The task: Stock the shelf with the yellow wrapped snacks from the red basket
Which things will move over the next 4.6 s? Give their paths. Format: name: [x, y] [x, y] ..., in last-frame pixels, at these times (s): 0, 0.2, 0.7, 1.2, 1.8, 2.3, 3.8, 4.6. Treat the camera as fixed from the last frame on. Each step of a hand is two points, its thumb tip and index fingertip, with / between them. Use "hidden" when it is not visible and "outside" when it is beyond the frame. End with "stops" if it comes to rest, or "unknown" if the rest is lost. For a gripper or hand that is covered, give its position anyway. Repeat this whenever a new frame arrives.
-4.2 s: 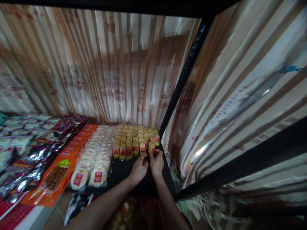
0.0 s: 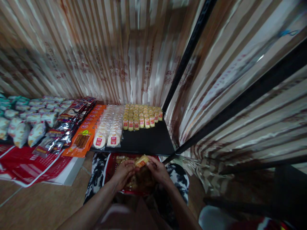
yellow wrapped snack with red label: [141, 162] [143, 161] [148, 151] [153, 142] [162, 128] [160, 121] [157, 121] [157, 121]
left hand: [136, 166]/[133, 163] [138, 162]/[135, 161] [144, 150]/[142, 147] [151, 139]/[153, 137] [159, 128]/[161, 124] [156, 128]/[159, 124] [148, 149]/[154, 145] [136, 169]/[139, 162]
right hand: [147, 163]/[145, 157] [148, 161]/[146, 156] [153, 155]/[154, 150] [155, 147]/[156, 139] [161, 130]/[164, 128] [160, 120]/[163, 121] [153, 144]/[150, 139] [138, 165]/[136, 160]

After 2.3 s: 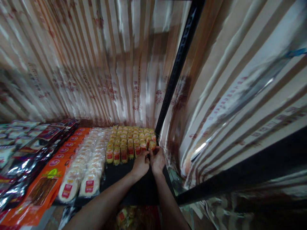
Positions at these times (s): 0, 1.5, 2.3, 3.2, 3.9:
left hand: [147, 160]/[151, 154] [135, 199]/[143, 191] [121, 229]/[126, 211] [114, 224]/[119, 211] [109, 229]/[112, 211]
right hand: [151, 148]/[155, 147] [143, 188]/[140, 178] [125, 217]/[123, 206] unknown

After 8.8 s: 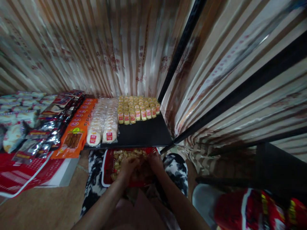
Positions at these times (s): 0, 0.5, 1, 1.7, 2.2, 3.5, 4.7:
yellow wrapped snack with red label: hidden hidden [150, 155] [151, 149] [157, 131] [161, 111] [159, 112]

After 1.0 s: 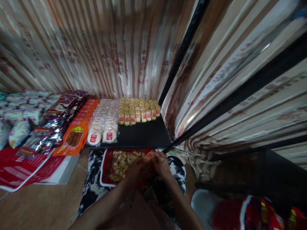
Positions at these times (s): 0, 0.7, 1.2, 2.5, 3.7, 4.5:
yellow wrapped snack with red label: [149, 156] [149, 150] [156, 133] [161, 114] stops
left hand: [148, 163]/[146, 160] [146, 150]/[146, 147] [153, 130]/[153, 125] [157, 119]/[157, 116] [154, 132]/[160, 131] [140, 165]/[142, 162]
right hand: [154, 157]/[151, 154] [155, 154]/[150, 146] [156, 136]/[158, 132] [161, 117]/[162, 115] [161, 128]/[160, 122] [142, 164]/[138, 160]

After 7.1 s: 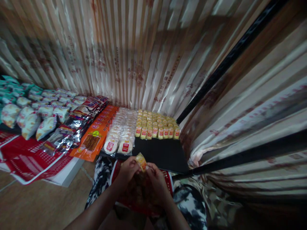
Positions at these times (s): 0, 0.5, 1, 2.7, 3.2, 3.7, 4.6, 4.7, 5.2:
yellow wrapped snack with red label: [141, 162] [144, 147] [140, 137] stops
yellow wrapped snack with red label: hidden hidden hidden hidden hidden hidden [141, 178] [140, 178] [145, 169]
left hand: [141, 163]/[141, 162] [141, 151]/[141, 143] [143, 149]/[142, 141] [135, 176]/[139, 173] unknown
right hand: [146, 167]/[145, 166] [144, 154]/[145, 150] [142, 141]/[142, 141] [140, 176]/[135, 169] [137, 189]/[135, 188] [139, 187]/[135, 181] [148, 186]/[147, 172] [149, 182]/[147, 171] [151, 172]/[148, 170]

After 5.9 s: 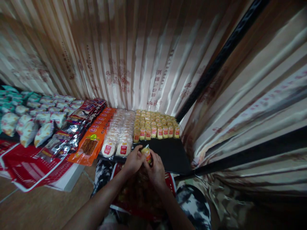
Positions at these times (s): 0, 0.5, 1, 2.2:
yellow wrapped snack with red label: [147, 155] [145, 138] [142, 138] [142, 137]
left hand: [144, 155]/[144, 151] [142, 150]/[143, 143] [142, 150]/[142, 142] [141, 155]/[143, 149]
right hand: [145, 158]/[148, 149] [144, 141]/[148, 135] [143, 143]/[147, 139] [145, 147]/[142, 142]

